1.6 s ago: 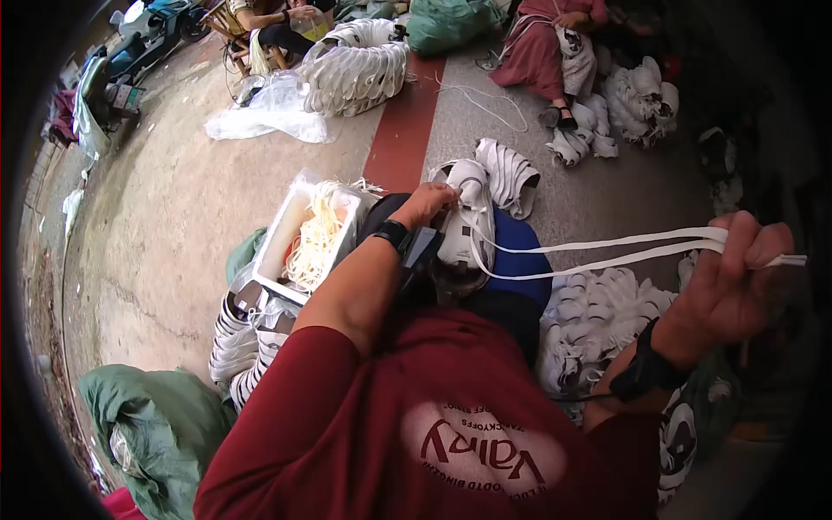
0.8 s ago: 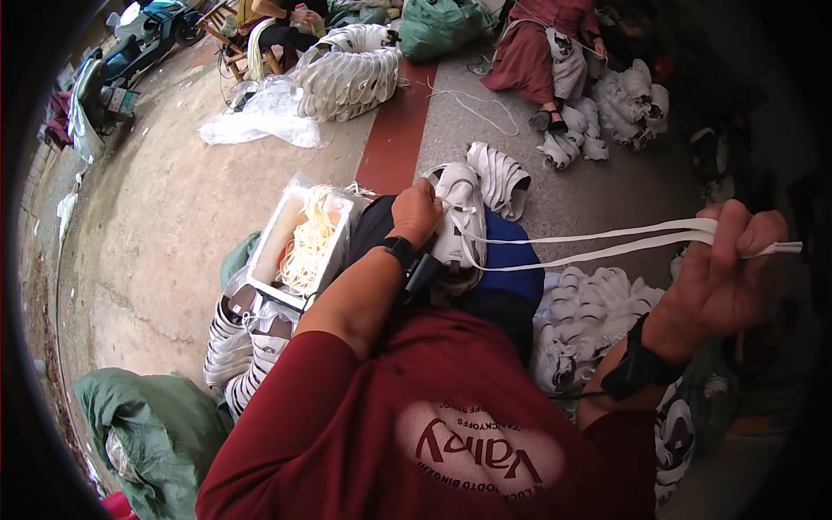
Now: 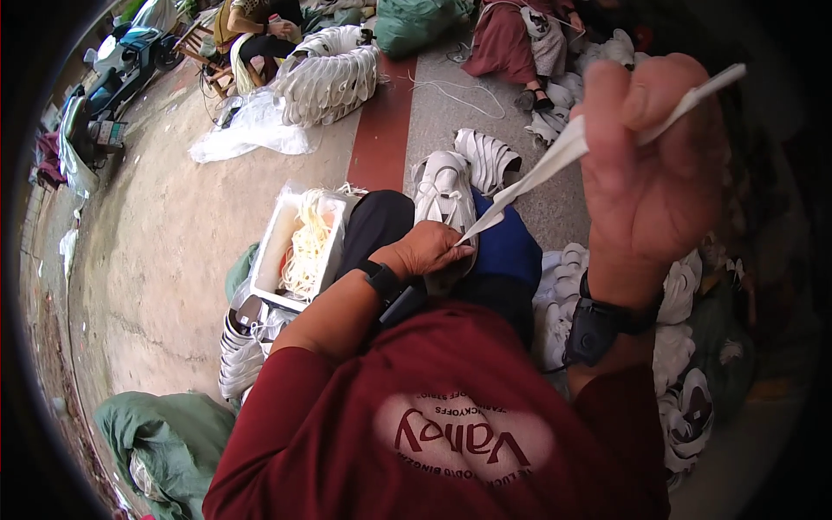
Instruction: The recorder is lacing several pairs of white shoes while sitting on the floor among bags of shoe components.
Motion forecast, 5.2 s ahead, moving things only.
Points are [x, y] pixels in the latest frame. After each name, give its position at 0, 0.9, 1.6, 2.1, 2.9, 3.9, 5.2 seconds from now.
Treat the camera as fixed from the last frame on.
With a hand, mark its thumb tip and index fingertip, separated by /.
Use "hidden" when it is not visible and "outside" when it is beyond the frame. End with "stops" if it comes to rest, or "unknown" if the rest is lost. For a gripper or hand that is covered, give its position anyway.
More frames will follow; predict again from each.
flat white shoelace: [533, 179] [434, 235] [432, 235] [433, 236] [429, 232] [445, 252] [455, 247]
left hand: [469, 251]/[457, 252] [466, 262]/[452, 263] [470, 257]/[462, 255] [471, 257]/[461, 255] [472, 256]/[461, 255] [486, 305]/[465, 292] [496, 320]/[472, 304]
right hand: [702, 140]/[645, 104] [463, 200]/[465, 201] [458, 199]/[461, 196] [473, 202]/[473, 202] [446, 194]/[462, 206] [465, 206]/[467, 208] [447, 213]/[443, 201]

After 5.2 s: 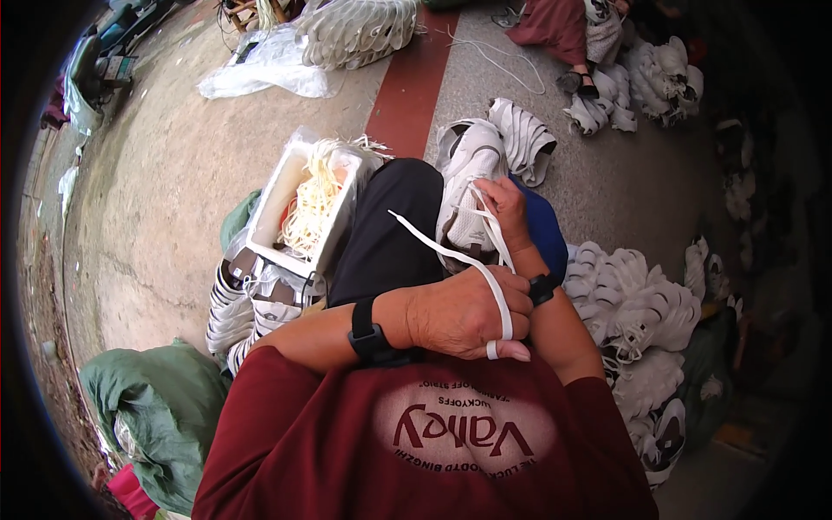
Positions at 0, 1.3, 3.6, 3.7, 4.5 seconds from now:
flat white shoelace: [487, 247] [475, 189] stops
left hand: [526, 356]/[502, 331] [310, 224]/[304, 215] [456, 196]/[450, 198] stops
right hand: [478, 197]/[476, 183] [583, 259]/[589, 252] [501, 197]/[506, 202] [503, 191]/[507, 197] [504, 194]/[508, 196]

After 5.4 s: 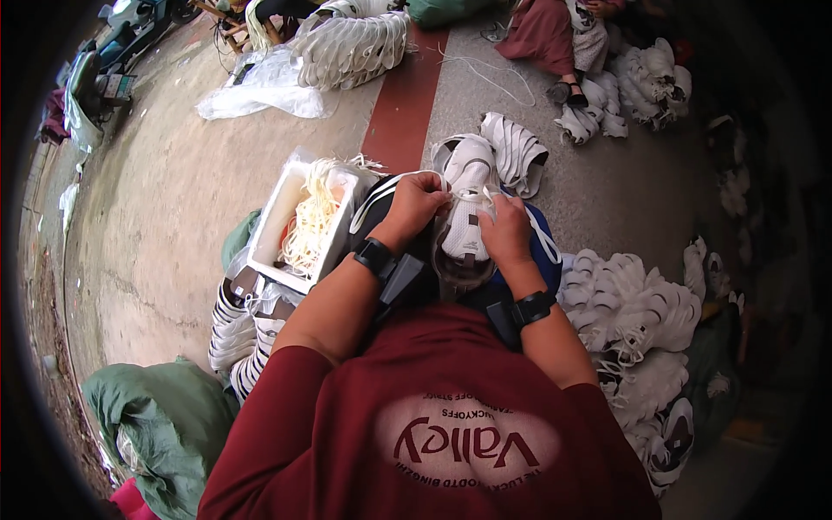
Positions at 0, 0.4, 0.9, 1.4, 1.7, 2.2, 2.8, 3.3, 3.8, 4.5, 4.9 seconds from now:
flat white shoelace: [465, 195] [469, 196] [457, 196] [458, 198] [458, 196] [493, 197] [484, 206] [472, 206] stops
left hand: [452, 191]/[449, 195] [451, 194]/[446, 197] [455, 215]/[449, 204] [455, 204]/[452, 200] [443, 211]/[440, 208] [471, 215]/[471, 213] [339, 210]/[335, 214] [363, 202]/[363, 196] [460, 197]/[453, 202] [464, 204]/[451, 201] [452, 197]/[449, 192]
right hand: [488, 210]/[495, 206] [492, 212]/[495, 208] [462, 205]/[463, 203] [456, 211]/[465, 206] [477, 202]/[477, 206] [553, 189]/[544, 192] [632, 249]/[630, 258] [529, 220]/[530, 223] [497, 196]/[500, 205] [506, 184]/[511, 195] [502, 192]/[504, 197]

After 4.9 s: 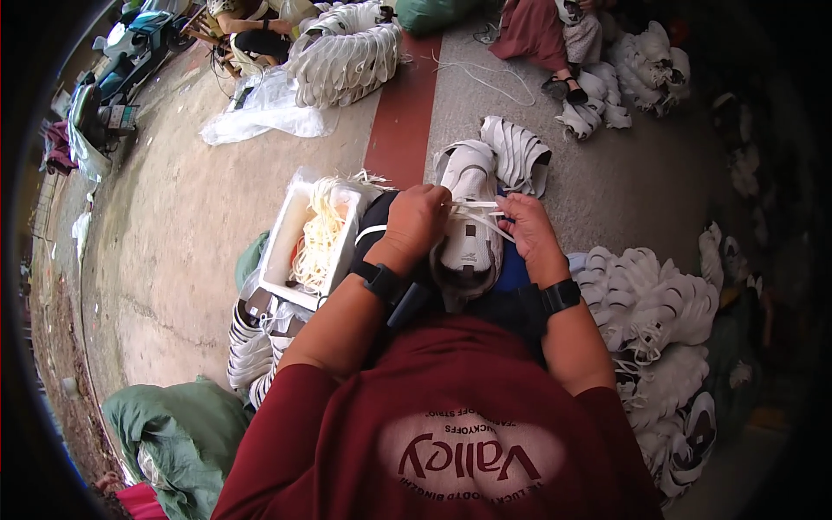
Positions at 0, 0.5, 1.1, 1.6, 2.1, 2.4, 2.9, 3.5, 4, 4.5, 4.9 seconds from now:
left hand: [448, 206]/[444, 201] [446, 190]/[442, 186] [441, 197]/[436, 194] [458, 203]/[451, 214] [443, 201]/[440, 207] [449, 194]/[444, 202] [442, 207]/[445, 199] [443, 211]/[445, 202] [448, 205]/[450, 202] [424, 200]/[420, 195] [428, 203]/[436, 195]
right hand: [499, 196]/[502, 202] [497, 200]/[498, 205] [499, 202]/[499, 206] [497, 198]/[501, 209] [492, 203]/[497, 217] stops

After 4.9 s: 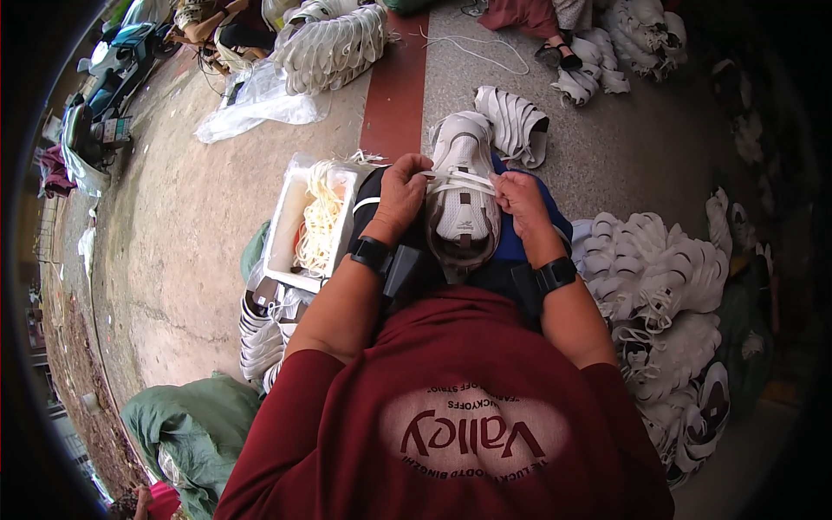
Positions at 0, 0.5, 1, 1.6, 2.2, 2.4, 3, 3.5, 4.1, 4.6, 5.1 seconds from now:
flat white shoelace: [463, 182] [468, 182] [465, 182] [482, 184] [464, 186] [464, 188] [462, 186] [461, 183] stops
left hand: [422, 177]/[430, 168] [439, 175]/[433, 180] [437, 171]/[430, 180] [445, 181]/[434, 178] [383, 205]/[378, 213] [409, 196]/[404, 196] [437, 198]/[433, 195] [410, 191]/[406, 190] [233, 261]/[232, 263] [327, 233]/[326, 240] [436, 190]/[433, 197]
right hand: [491, 175]/[496, 190] [494, 173]/[497, 186] [496, 172]/[500, 185] [577, 201]/[587, 197] [557, 212]/[563, 208] [530, 204]/[537, 195] [497, 188]/[483, 178] [505, 194]/[491, 182] [687, 246]/[687, 246] [590, 235]/[594, 237] [488, 186]/[499, 192]

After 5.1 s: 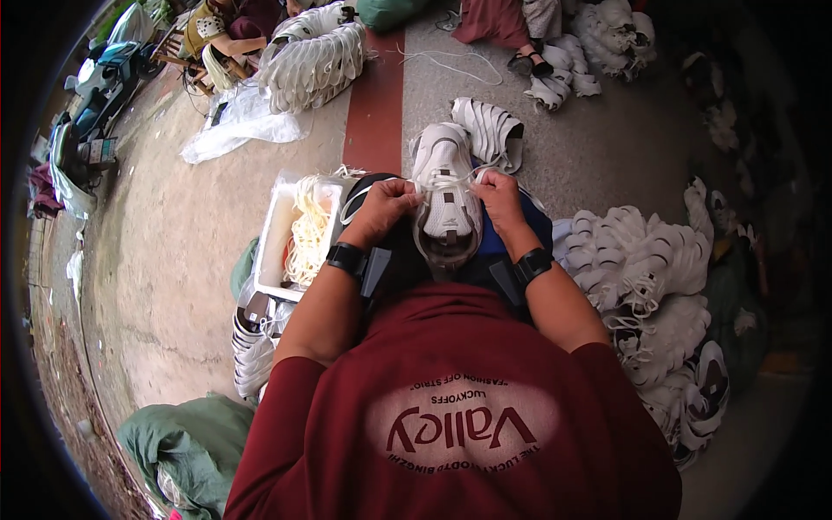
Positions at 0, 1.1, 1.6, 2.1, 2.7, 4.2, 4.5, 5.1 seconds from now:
flat white shoelace: [446, 183] [463, 181] [430, 186] [431, 184] [433, 184] [439, 187] [438, 185] [447, 195]
left hand: [420, 195]/[418, 201] [455, 193]/[450, 188] [413, 222]/[406, 225] [428, 182]/[427, 189] [431, 189]/[425, 194] [435, 190]/[432, 192] [430, 197]/[427, 196] [433, 203]/[423, 205]
right hand: [469, 189]/[479, 194] [469, 195]/[467, 187] [454, 194]/[455, 191] [442, 200]/[440, 189] [442, 201]/[438, 186] [458, 197]/[456, 187] [450, 200]/[450, 197] [465, 194]/[458, 194]

